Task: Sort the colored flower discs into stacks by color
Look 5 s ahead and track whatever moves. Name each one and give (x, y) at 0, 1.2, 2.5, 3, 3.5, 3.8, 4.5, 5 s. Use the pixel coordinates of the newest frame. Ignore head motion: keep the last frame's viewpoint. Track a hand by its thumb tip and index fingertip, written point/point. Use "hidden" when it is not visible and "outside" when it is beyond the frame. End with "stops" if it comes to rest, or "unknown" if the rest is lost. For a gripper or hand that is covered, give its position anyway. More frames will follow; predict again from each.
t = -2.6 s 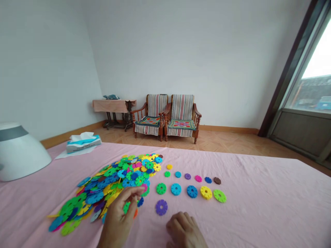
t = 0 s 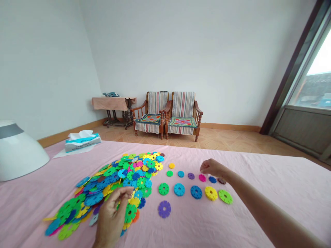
small light blue flower disc: hidden hidden hidden hidden hidden hidden (140, 201) (156, 222)
left hand: (129, 193)/(131, 191) (127, 193)/(129, 191) (129, 191)/(131, 188) (137, 199)/(141, 192) (137, 203)/(140, 200) (136, 203)/(139, 197) (140, 201)/(140, 192) (155, 220)/(158, 220)
right hand: (203, 173)/(202, 174) (200, 181)/(194, 175) (152, 247)/(149, 244) (153, 246)/(148, 244) (155, 247)/(148, 243) outside/(148, 244) (163, 235)/(156, 222) (159, 229)/(159, 213)

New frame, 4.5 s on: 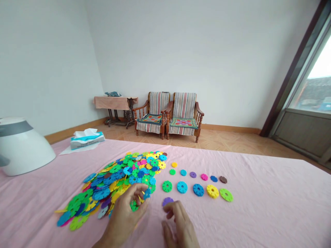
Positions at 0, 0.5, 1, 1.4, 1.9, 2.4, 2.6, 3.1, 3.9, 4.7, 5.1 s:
small light blue flower disc: (147, 195) (163, 214) (180, 182) (184, 171) stops
large green flower disc: (132, 212) (132, 212) (132, 212) (132, 212) (132, 212) (132, 212) (132, 212) (132, 212) (143, 238) (144, 238) (146, 242)
left hand: (146, 196)/(146, 188) (162, 213)/(164, 213) (146, 191)/(145, 196) (132, 181)/(131, 185) (132, 183)/(132, 186) (128, 181)/(128, 184) (126, 180)/(126, 182) (125, 179)/(125, 181) (128, 181)/(128, 184) stops
right hand: (168, 228)/(161, 216) (164, 222)/(164, 207) (181, 188)/(177, 177) (186, 173)/(184, 169) (185, 174)/(183, 171) (185, 174)/(182, 170) (181, 190)/(177, 188) outside/(136, 224) (145, 246)/(141, 238) outside/(146, 232) outside/(149, 235)

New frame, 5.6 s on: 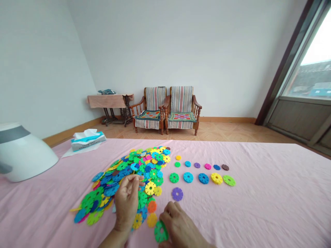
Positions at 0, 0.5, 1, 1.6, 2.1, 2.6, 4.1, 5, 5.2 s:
large green flower disc: (161, 231) (158, 237) (168, 207) (173, 177) (174, 177) hidden (172, 177) stops
left hand: (139, 177)/(139, 180) (150, 184)/(151, 190) (129, 188)/(130, 189) (128, 190)/(129, 192) (128, 189)/(129, 193) (128, 188)/(129, 192) (128, 188)/(130, 192) (125, 186)/(126, 191) (125, 185)/(125, 190)
right hand: outside/(160, 226) (165, 241)/(159, 229) (177, 205)/(173, 202) (174, 172)/(176, 173) (172, 172)/(175, 174) (162, 179)/(161, 173) (190, 165)/(188, 162) (179, 166)/(177, 164) (165, 177)/(162, 173)

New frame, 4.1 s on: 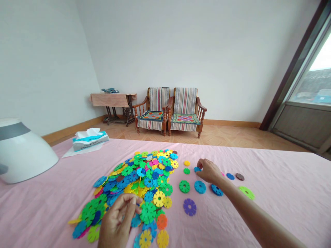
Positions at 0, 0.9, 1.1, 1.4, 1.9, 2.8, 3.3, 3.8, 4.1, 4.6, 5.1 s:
large yellow flower disc: (159, 199) (159, 199) (159, 199) (159, 199) (159, 201) (223, 180) (233, 186) stops
small yellow flower disc: (168, 203) (168, 203) (168, 203) (168, 203) (168, 203) (168, 203) (168, 203) (168, 203) (168, 203) (178, 209) (177, 209)
left hand: (138, 199)/(138, 203) (135, 197)/(135, 201) (134, 196)/(134, 201) (131, 195)/(132, 199) (132, 196)/(132, 199) stops
right hand: (200, 172)/(198, 168) (190, 172)/(187, 170) (175, 185)/(172, 181) (164, 194)/(162, 187) (160, 209)/(157, 194) (219, 181)/(220, 177) (232, 188)/(230, 184) (229, 186)/(227, 178) (199, 206)/(190, 198) (179, 211)/(174, 206) (180, 211)/(175, 206)

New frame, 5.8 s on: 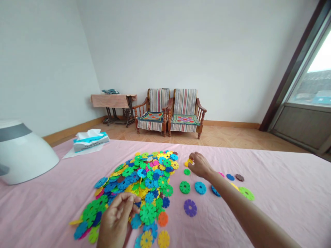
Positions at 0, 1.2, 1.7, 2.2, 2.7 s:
right hand: (190, 163)/(190, 161) (188, 166)/(187, 163) (190, 187)/(186, 188) (175, 243)/(167, 234) outside/(161, 235)

